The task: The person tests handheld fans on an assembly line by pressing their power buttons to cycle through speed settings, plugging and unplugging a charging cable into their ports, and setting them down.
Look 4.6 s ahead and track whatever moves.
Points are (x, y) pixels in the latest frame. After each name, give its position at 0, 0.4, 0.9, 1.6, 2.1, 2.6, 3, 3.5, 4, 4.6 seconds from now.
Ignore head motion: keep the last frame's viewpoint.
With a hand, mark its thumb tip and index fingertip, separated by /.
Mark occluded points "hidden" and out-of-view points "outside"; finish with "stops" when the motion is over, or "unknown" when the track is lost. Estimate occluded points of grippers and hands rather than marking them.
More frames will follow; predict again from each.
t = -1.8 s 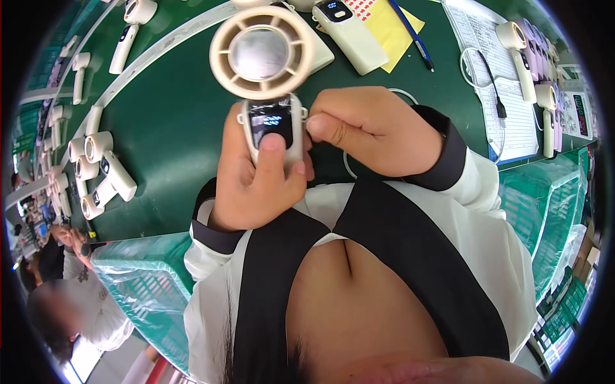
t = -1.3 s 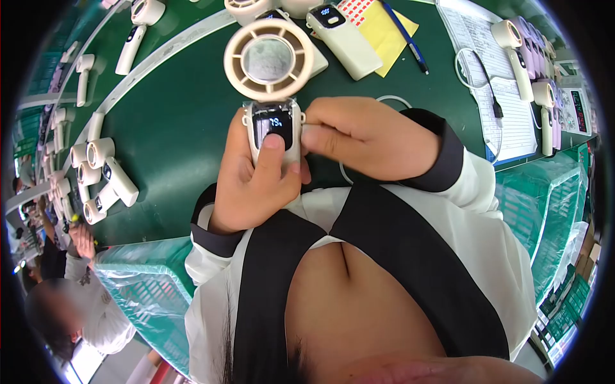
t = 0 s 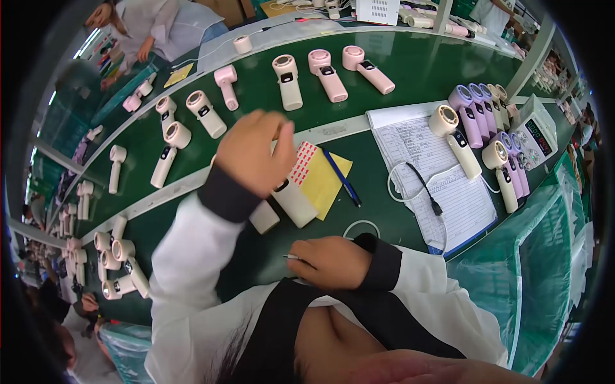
cream handheld fan: (260, 213) (243, 185) (232, 196) (106, 335) (240, 280) (262, 272) (249, 259) (228, 255) (233, 254) (230, 259)
white charging cable: (357, 224) (356, 220) (358, 218) (361, 217) (289, 283) (306, 266) (320, 252) (293, 284) stops
left hand: (281, 133)/(274, 130) (250, 201)/(227, 196) (240, 212)/(240, 195) (138, 380)/(79, 293) (228, 282)/(243, 258) (278, 300)/(269, 279) (264, 290)/(269, 263) (255, 279)/(256, 256) (260, 274)/(254, 255) (260, 275)/(254, 253)
right hand: (294, 264)/(303, 258) (290, 266)/(296, 258) (289, 268)/(297, 260) (292, 265)/(297, 257) (283, 241)/(268, 215) (303, 218)/(276, 219) (301, 211)/(294, 200) (273, 271)/(280, 274) (276, 265)/(285, 267) (274, 265)/(279, 268)

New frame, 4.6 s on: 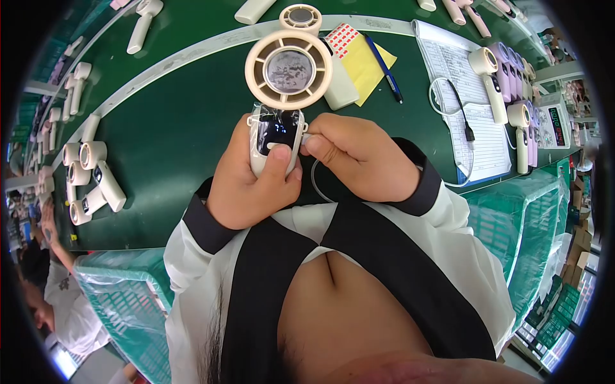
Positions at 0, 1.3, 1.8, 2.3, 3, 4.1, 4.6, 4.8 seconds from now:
cream handheld fan: (281, 110) outside outside outside outside hidden hidden hidden
cream handheld fan: (256, 8) (256, 8) outside outside (175, 45) (148, 115) (145, 121) (150, 122)
cream handheld fan: outside outside outside outside (303, 45) (278, 73) (268, 76) (269, 78)
white charging cable: (314, 180) (371, 130) (294, 182) stops
left hand: (288, 157)/(283, 128) outside outside/(285, 3) (249, 14)/(249, 13) (214, 64)/(212, 36) (199, 141)/(186, 73) (197, 145)/(176, 76) (199, 145)/(179, 77)
right hand: (314, 143)/(316, 150) (312, 152)/(289, 137) (358, 2)/outside outside (324, 65)/(312, 61) (291, 99)/(280, 73) (286, 102)/(273, 77) (284, 104)/(275, 78)

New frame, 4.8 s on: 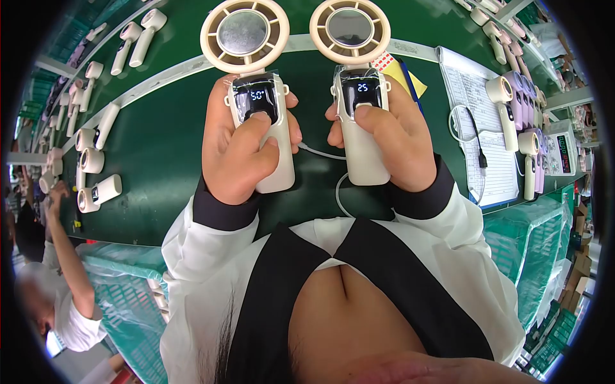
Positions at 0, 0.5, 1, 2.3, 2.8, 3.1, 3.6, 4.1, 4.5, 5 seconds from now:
cream handheld fan: (256, 94) (250, 95) (260, 100) hidden (264, 103) (264, 103) (265, 102) (232, 104) (193, 125) (182, 130)
cream handheld fan: (360, 88) (350, 92) (353, 95) hidden (362, 91) (360, 92) (363, 91) (315, 102) (233, 106) (222, 107)
white charging cable: (339, 184) (339, 184) (339, 184) (339, 184) (339, 184) (339, 184) (339, 184) (339, 184) (339, 184) (401, 160)

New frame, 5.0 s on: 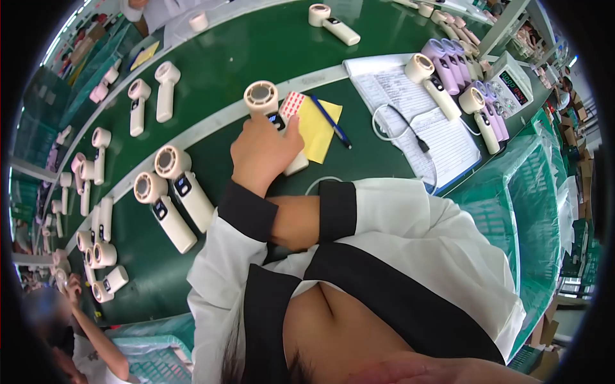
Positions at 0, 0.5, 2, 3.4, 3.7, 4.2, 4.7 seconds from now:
cream handheld fan: (275, 123) (90, 281) (231, 189) (225, 196) (230, 189) (208, 177) (295, 25)
white charging cable: (322, 180) (325, 187) (298, 209) (287, 231) (288, 230) (292, 219) (331, 183)
left hand: (280, 126)/(261, 136) (125, 263)/(92, 236) (264, 218)/(242, 201) (246, 220)/(232, 201) (251, 218)/(237, 200) (237, 192)/(234, 169) (303, 33)/(296, 40)
right hand: (255, 229)/(251, 220) (268, 233)/(272, 230) (297, 120)/(280, 139) (263, 209)/(278, 214) (260, 207)/(276, 211) (272, 187)/(280, 190) (271, 224)/(265, 222)

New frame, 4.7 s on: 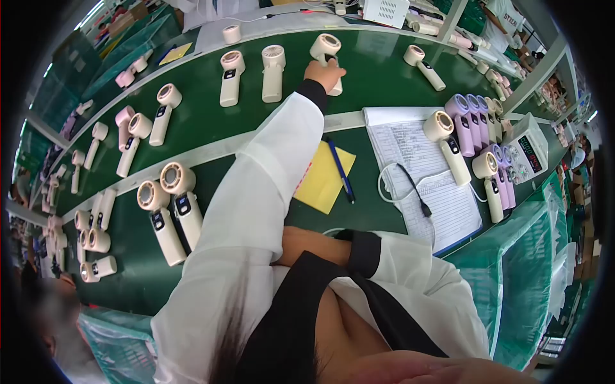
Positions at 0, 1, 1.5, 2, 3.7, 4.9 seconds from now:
cream handheld fan: (329, 62) (330, 75) stops
cream handheld fan: (231, 77) (249, 65) (185, 87) (204, 192) (211, 212) hidden
cream handheld fan: (273, 73) (297, 70) (280, 100) (282, 177) (281, 188) (270, 198)
white charging cable: (333, 230) (305, 243) stops
left hand: (336, 69)/(328, 74) (254, 68)/(253, 64) (209, 115)/(211, 89) (211, 237)/(203, 193) (213, 255)/(194, 194) unknown
right hand: (266, 262)/(260, 258) (285, 84)/(297, 79) (292, 118)/(273, 121) (278, 201)/(269, 188) (277, 212)/(270, 191) (274, 222)/(264, 201)

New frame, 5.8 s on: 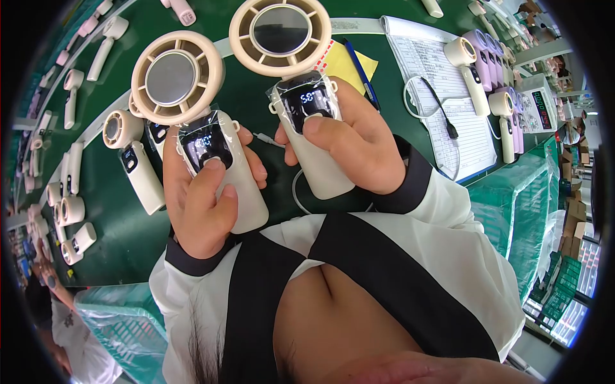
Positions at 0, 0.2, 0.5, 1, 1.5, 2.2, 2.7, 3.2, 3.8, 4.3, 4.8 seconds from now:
cream handheld fan: (201, 136) (203, 136) (205, 136) (206, 136) (206, 136) (99, 188) hidden (273, 199) (296, 140) (230, 158) (234, 169)
cream handheld fan: (305, 94) (305, 94) (309, 90) (308, 92) (295, 94) (295, 68) (300, 84) stops
white charging cable: (295, 182) (295, 182) (295, 182) (295, 182) (295, 182) (295, 182) (310, 197) (348, 189) (357, 177) (313, 223) (318, 226)
right hand: (313, 129)/(289, 106) (316, 127)/(291, 105) (316, 123)/(292, 103) (317, 123)/(290, 104) (307, 124)/(286, 107) (289, 89)/(307, 76) (300, 138)/(301, 152) (345, 109)/(301, 108) (356, 70)/(319, 79) (321, 173)/(327, 173) (298, 185)/(310, 192)

